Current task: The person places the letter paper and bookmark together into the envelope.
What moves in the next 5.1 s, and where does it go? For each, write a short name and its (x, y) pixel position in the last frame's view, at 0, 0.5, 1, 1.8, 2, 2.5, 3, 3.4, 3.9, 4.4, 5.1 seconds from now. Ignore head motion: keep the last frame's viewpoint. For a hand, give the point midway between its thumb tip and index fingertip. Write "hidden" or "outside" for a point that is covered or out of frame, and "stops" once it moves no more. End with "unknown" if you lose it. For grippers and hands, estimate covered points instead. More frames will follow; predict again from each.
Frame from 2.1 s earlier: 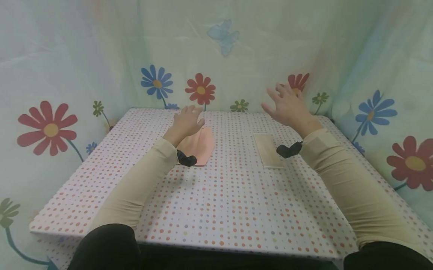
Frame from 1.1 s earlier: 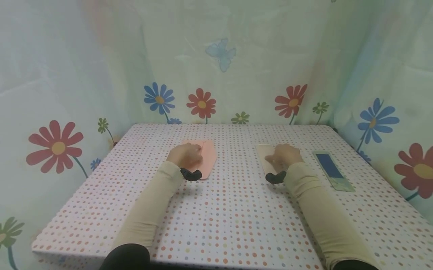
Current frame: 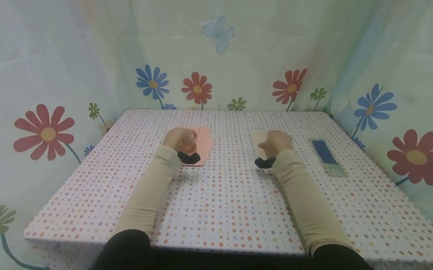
cream folded letter paper: (262, 148) (263, 145) (264, 146) (265, 144) (264, 144) (262, 143) (261, 143) (259, 143) (258, 142) (256, 142) (253, 142)
right hand: (275, 145) (278, 141) (281, 142) (282, 137) (280, 135) (278, 135) (278, 136) (276, 136) (275, 136) stops

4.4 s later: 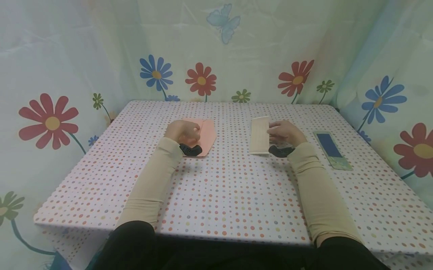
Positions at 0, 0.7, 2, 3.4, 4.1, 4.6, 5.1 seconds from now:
cream folded letter paper: (260, 135) (257, 135) (253, 135) (248, 135) (244, 134) (241, 134) (239, 134)
right hand: (278, 129) (276, 129) (273, 129) (268, 129) (264, 128) (262, 128) (259, 128)

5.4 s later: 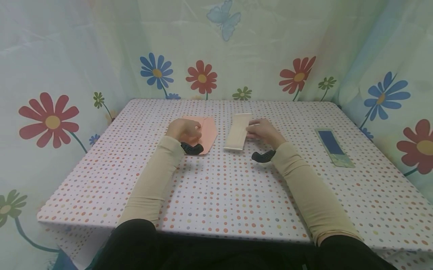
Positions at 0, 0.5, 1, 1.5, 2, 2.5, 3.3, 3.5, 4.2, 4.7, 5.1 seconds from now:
cream folded letter paper: (237, 132) (233, 131) (230, 130) (226, 127) (222, 130) (217, 134) (213, 136) (213, 136) (210, 137) stops
pink envelope: (204, 136) (204, 136) (204, 136) (203, 136) (203, 133) (203, 130) (204, 127) (204, 127) (202, 122) (200, 121) (199, 119)
right hand: (258, 126) (254, 125) (251, 124) (249, 123) (244, 125) (238, 128) (232, 131) (232, 132) (227, 133) stops

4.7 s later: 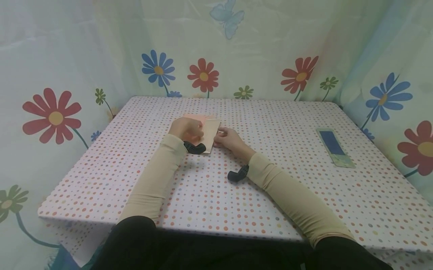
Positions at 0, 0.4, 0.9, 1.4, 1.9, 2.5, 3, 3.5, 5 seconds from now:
pink envelope: (201, 119) (200, 118) (201, 118) (201, 117) (200, 118) (200, 118) (209, 140) (208, 139) (205, 138)
right hand: (226, 133) (226, 132) (223, 134) (223, 133) (226, 127) (227, 121) (228, 116) (226, 113) (221, 113)

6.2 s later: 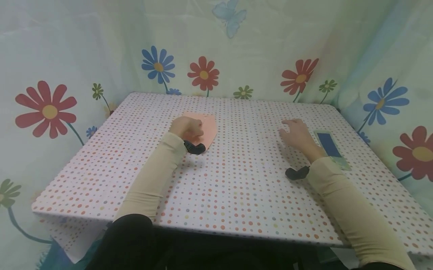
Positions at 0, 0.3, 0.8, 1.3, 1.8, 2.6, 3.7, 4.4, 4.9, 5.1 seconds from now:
green and blue bookmark: (331, 149) (331, 149) (331, 149) (331, 149) (325, 142) (324, 144) (331, 148) (330, 148) (326, 148) (326, 146)
right hand: (292, 126) (307, 132) (315, 139) unknown

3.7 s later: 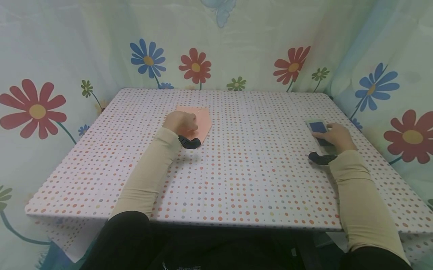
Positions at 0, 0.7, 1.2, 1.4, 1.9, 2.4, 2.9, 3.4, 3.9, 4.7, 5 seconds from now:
green and blue bookmark: (321, 137) (320, 137) (317, 137) (316, 135) (317, 134) (312, 134) (309, 133) stops

